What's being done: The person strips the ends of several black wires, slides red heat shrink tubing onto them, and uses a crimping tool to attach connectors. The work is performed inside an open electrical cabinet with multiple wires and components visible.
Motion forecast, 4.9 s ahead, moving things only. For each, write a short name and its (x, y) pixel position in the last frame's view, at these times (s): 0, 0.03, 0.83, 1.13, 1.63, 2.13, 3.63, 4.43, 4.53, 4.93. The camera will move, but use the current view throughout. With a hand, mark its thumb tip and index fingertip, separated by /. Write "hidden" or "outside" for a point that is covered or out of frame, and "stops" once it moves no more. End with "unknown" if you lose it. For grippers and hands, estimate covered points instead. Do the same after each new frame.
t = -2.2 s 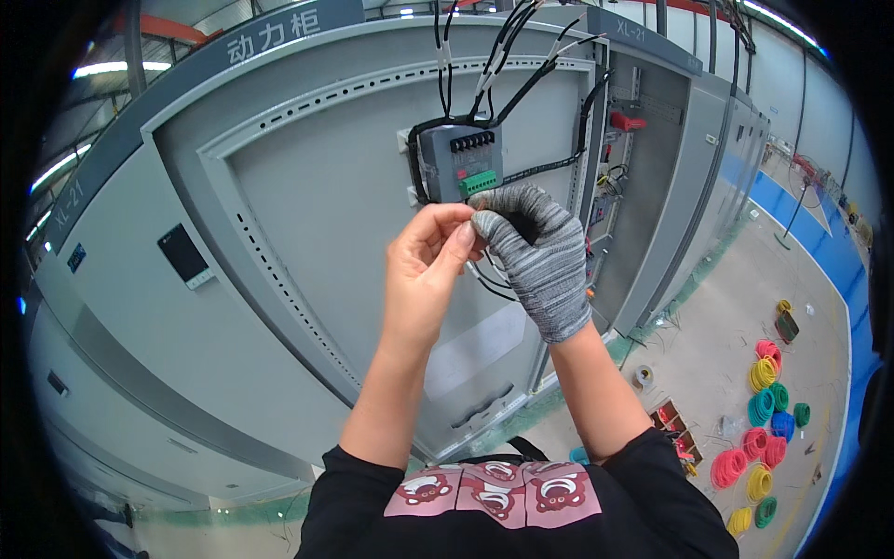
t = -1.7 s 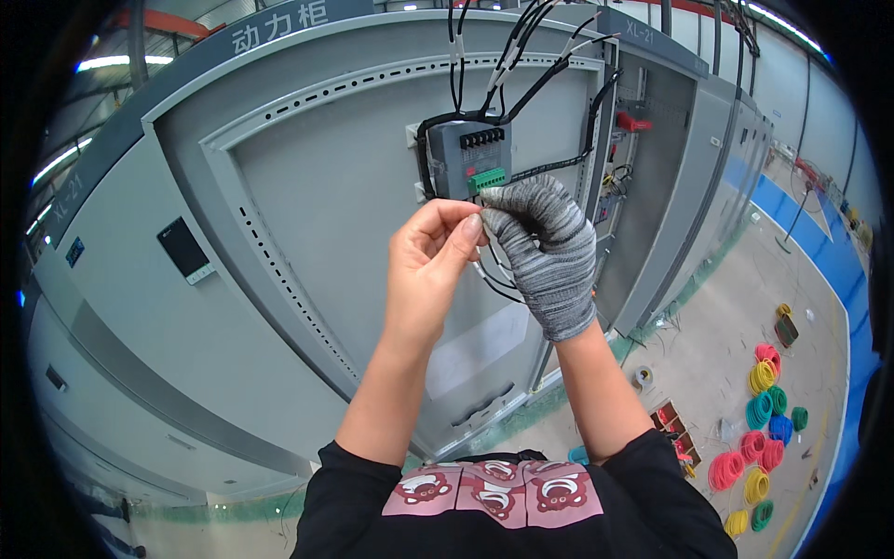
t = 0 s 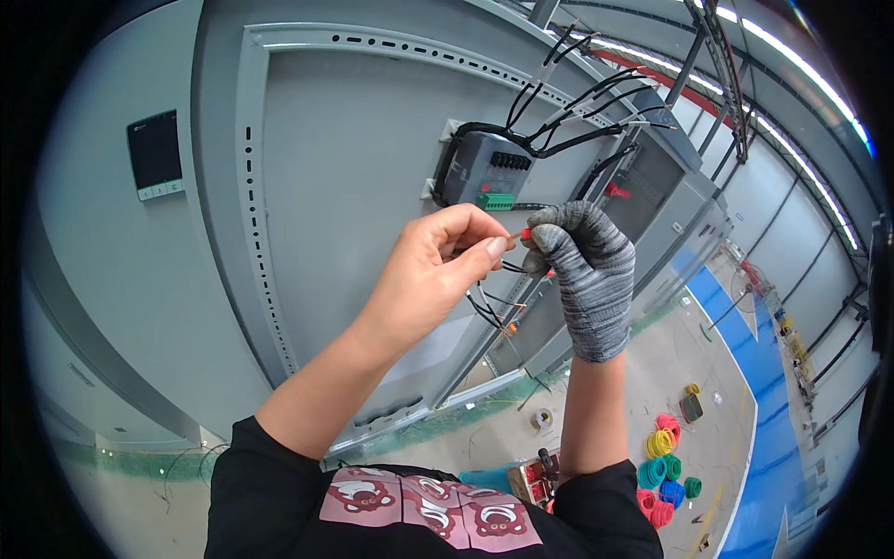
red insulated ferrule connector: (527, 235) (526, 235) (533, 238) (528, 239) (526, 244) (526, 251) (530, 254) (514, 248) stops
left hand: (505, 241)/(506, 244) (505, 241)/(506, 244) (508, 250)/(512, 252) (508, 250)/(512, 254) (510, 254)/(512, 256) (510, 258)/(511, 260) (502, 263)/(499, 263) (499, 254)/(496, 255) (497, 254)/(494, 254) (499, 259)/(498, 261)
right hand: (538, 229)/(535, 220) (536, 229)/(533, 220) (546, 246)/(538, 226) (543, 246)/(537, 228) (541, 244)/(537, 230) (537, 249)/(538, 238) (546, 253)/(544, 244) (525, 239)/(518, 238) (521, 240)/(518, 243) (521, 242)/(518, 252)

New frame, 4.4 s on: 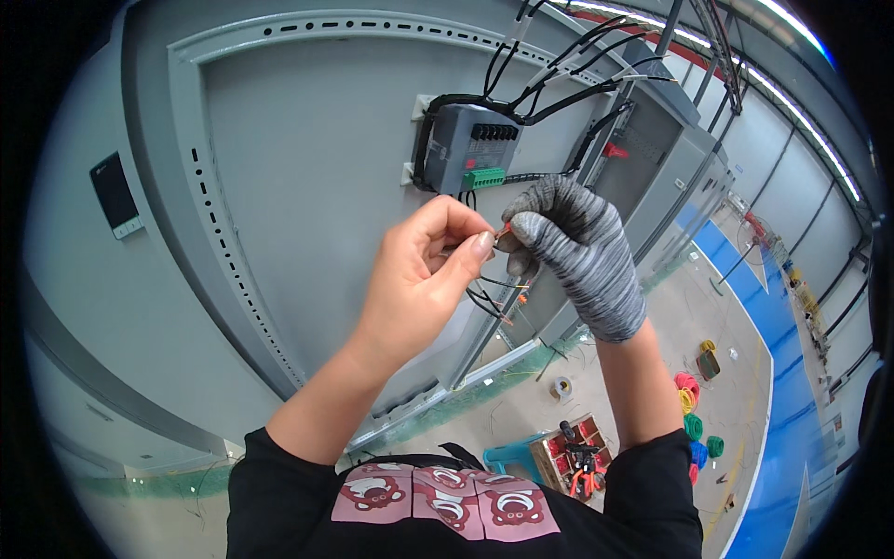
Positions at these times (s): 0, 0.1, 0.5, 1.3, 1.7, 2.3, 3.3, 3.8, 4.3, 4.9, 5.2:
black wire pair with white sleeves: (448, 249) (446, 249) (452, 252) (441, 244) (441, 249) (436, 219) (430, 212) stops
red insulated ferrule connector: (506, 229) (502, 229) (503, 236) (495, 222) (490, 238) (511, 263) (515, 262) (508, 259) (515, 261) stops
left hand: (489, 238)/(487, 239) (487, 238)/(485, 238) (491, 243)/(490, 245) (477, 233)/(479, 231) (476, 247)/(475, 246) (491, 267)/(491, 267) (481, 270)/(484, 267) (483, 266)/(487, 263) (491, 267)/(488, 273) stops
right hand: (517, 218)/(510, 217) (513, 219)/(510, 222) (514, 222)/(512, 232) (502, 221)/(491, 210) (499, 241)/(495, 235) (518, 267)/(523, 257) (528, 274)/(517, 258) (526, 270)/(507, 251) (548, 277)/(530, 257) (542, 280)/(518, 267) (540, 275)/(517, 262)

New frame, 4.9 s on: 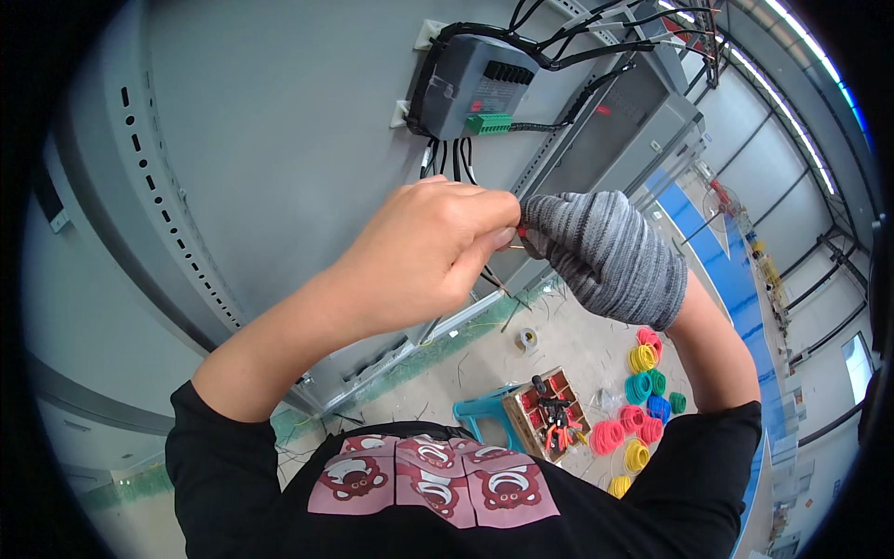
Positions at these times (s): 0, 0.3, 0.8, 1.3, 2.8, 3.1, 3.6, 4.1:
black wire pair with white sleeves: (427, 165) (425, 165) (427, 163) (426, 164) (464, 165) (425, 183) (439, 160) (442, 156)
red insulated ferrule connector: (521, 232) (521, 227) (520, 228) hidden (463, 137) (482, 168) (521, 230) (533, 227)
left hand: (494, 237)/(497, 235) (497, 230)/(499, 232) (486, 234)/(494, 231) (489, 230)/(489, 231) (461, 153)/(454, 150) (477, 180)/(477, 189) (493, 236)/(488, 236) (504, 237)/(507, 237)
right hand: (552, 243)/(526, 228) (551, 238)/(526, 223) (539, 246)/(523, 227) (537, 239)/(518, 221) (485, 161)/(492, 129) (513, 185)/(509, 169) (531, 241)/(539, 222) (541, 235)/(536, 215)

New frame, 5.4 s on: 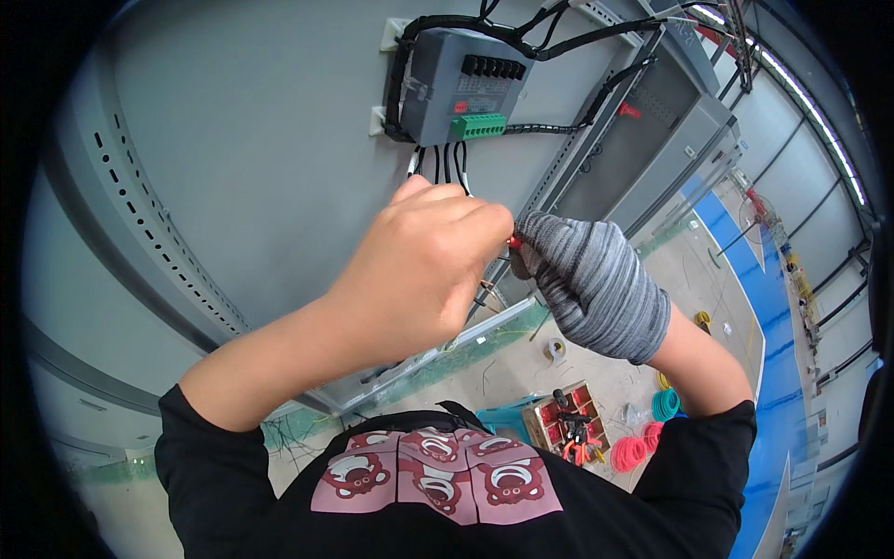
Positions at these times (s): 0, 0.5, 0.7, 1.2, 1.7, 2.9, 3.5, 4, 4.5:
red insulated ferrule connector: (514, 242) (515, 242) (516, 242) (519, 241) (521, 240) (521, 224) stops
left hand: (476, 250)/(489, 245) (481, 249)/(486, 247) (474, 256)/(477, 253) (473, 254)/(487, 251) (482, 244)/(477, 252) (495, 230)/(484, 243) (482, 236)/(489, 240) (489, 233)/(484, 238) (497, 227)/(487, 236)
right hand: (534, 262)/(512, 236) (527, 248)/(515, 267) (518, 246)/(509, 284) (516, 248)/(512, 251) (541, 251)/(526, 231) (534, 242)/(519, 228) (539, 247)/(525, 228) (526, 245)/(516, 223) (529, 235)/(535, 207)

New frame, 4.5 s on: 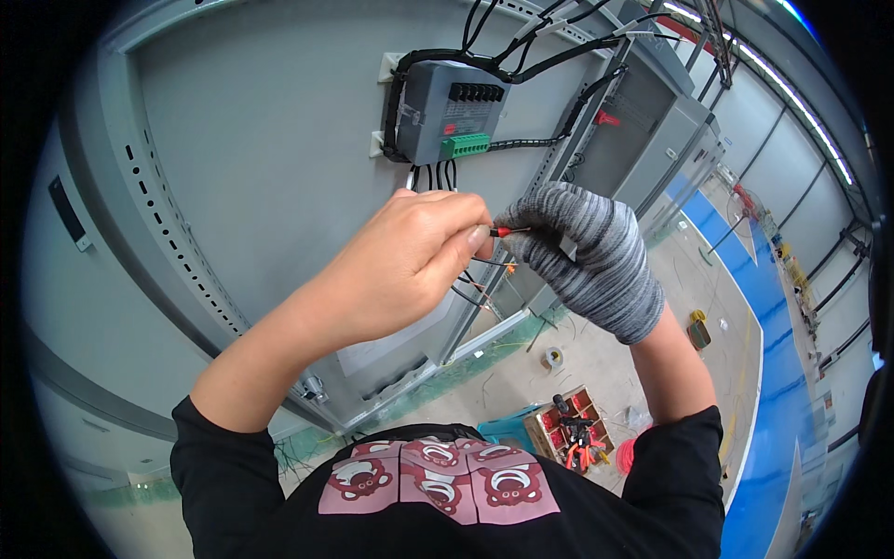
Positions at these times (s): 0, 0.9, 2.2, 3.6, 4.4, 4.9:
black wire pair with white sleeves: (412, 180) (413, 185) (484, 213) (406, 183) stops
red insulated ferrule connector: (504, 232) (486, 226) (500, 209) (491, 239) stops
left hand: (484, 233)/(476, 242) (478, 231)/(465, 252) (473, 207)/(488, 198) (461, 244)/(464, 247) (447, 239)/(447, 251) (448, 259)/(445, 262)
right hand: (513, 239)/(516, 214) (506, 235)/(512, 208) (508, 206)/(509, 226) (506, 244)/(494, 239) (496, 246)/(489, 241) (502, 252)/(491, 240)

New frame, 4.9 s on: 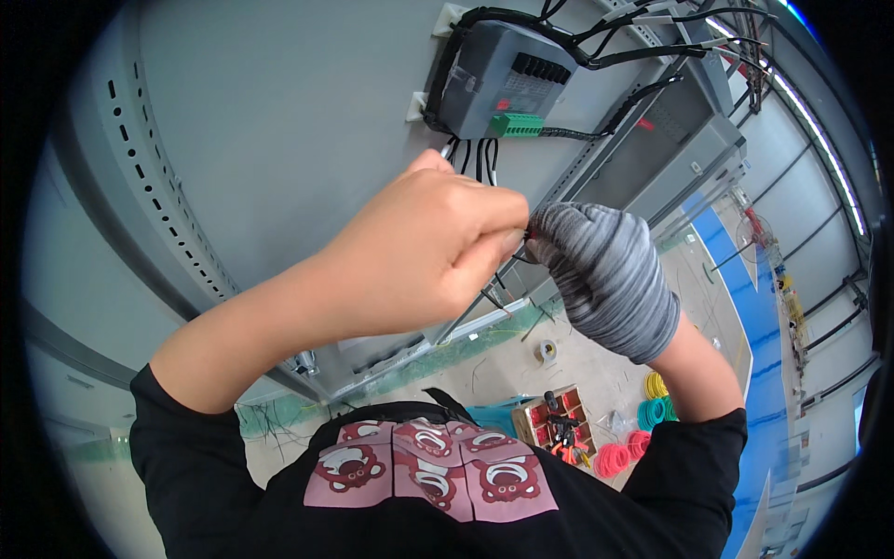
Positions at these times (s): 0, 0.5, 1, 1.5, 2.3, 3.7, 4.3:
black wire pair with white sleeves: (448, 151) (443, 152) (445, 157) (444, 159) (389, 189) hidden hidden
red insulated ferrule connector: (528, 235) (529, 234) (529, 233) (515, 238) (422, 223) hidden hidden
left hand: (485, 251)/(481, 254) (491, 236)/(487, 243) (501, 241)/(492, 258) (489, 244)/(483, 254) (384, 351)/(398, 337) (517, 439)/(519, 438) (505, 441)/(506, 440)
right hand: (542, 251)/(532, 235) (523, 242)/(514, 225) (551, 248)/(529, 223) (535, 244)/(518, 230) (520, 384)/(516, 385) (555, 407)/(555, 403) (547, 408)/(544, 404)

